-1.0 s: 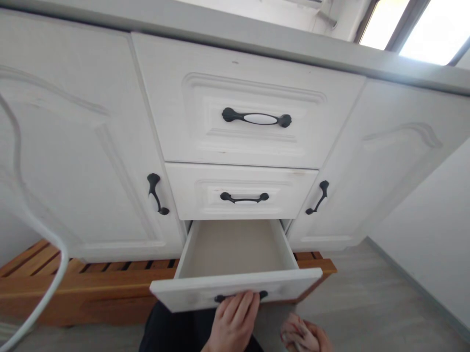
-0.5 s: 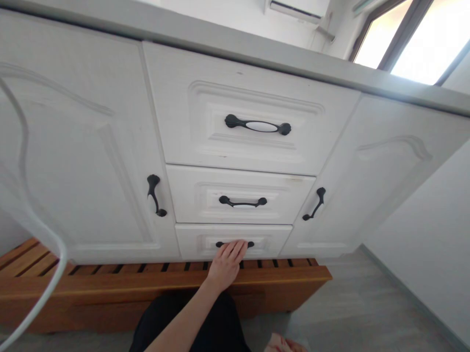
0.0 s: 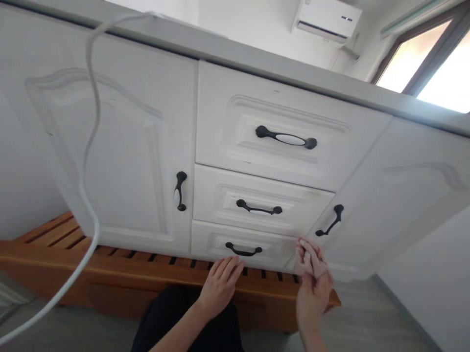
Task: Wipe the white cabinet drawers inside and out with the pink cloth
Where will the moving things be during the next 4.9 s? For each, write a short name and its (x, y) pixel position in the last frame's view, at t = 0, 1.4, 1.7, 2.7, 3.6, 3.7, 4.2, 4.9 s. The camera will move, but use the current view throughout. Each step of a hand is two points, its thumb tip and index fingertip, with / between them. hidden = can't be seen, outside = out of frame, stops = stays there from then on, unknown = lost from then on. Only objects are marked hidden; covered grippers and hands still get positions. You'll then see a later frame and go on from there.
pink patterned cloth: (309, 260) (285, 258) (238, 256) (207, 263) (267, 262) (261, 269) (228, 253) (271, 270)
left hand: (232, 278)/(244, 262) (201, 311)/(201, 294) stops
right hand: (305, 268)/(309, 253) (298, 272)/(286, 259) (251, 266)/(241, 249) (212, 264)/(207, 257) (274, 264)/(267, 254) (272, 269)/(265, 260) (221, 259)/(217, 253) (272, 276)/(266, 275)

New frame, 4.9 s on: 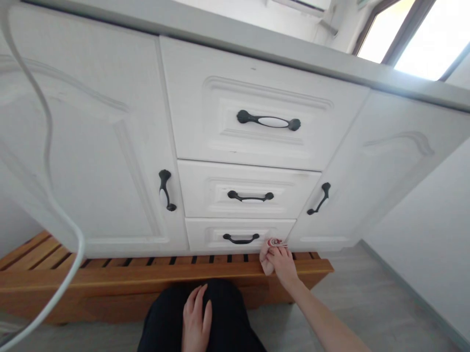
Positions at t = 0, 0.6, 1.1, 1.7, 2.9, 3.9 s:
pink patterned cloth: (270, 253) (276, 275) (283, 303) (267, 317) (262, 313) (260, 325)
left hand: (207, 303)/(206, 287) (231, 271)/(234, 251) (255, 214)/(262, 195) (259, 300)/(281, 305) (264, 325)/(260, 291) (273, 338)/(264, 301)

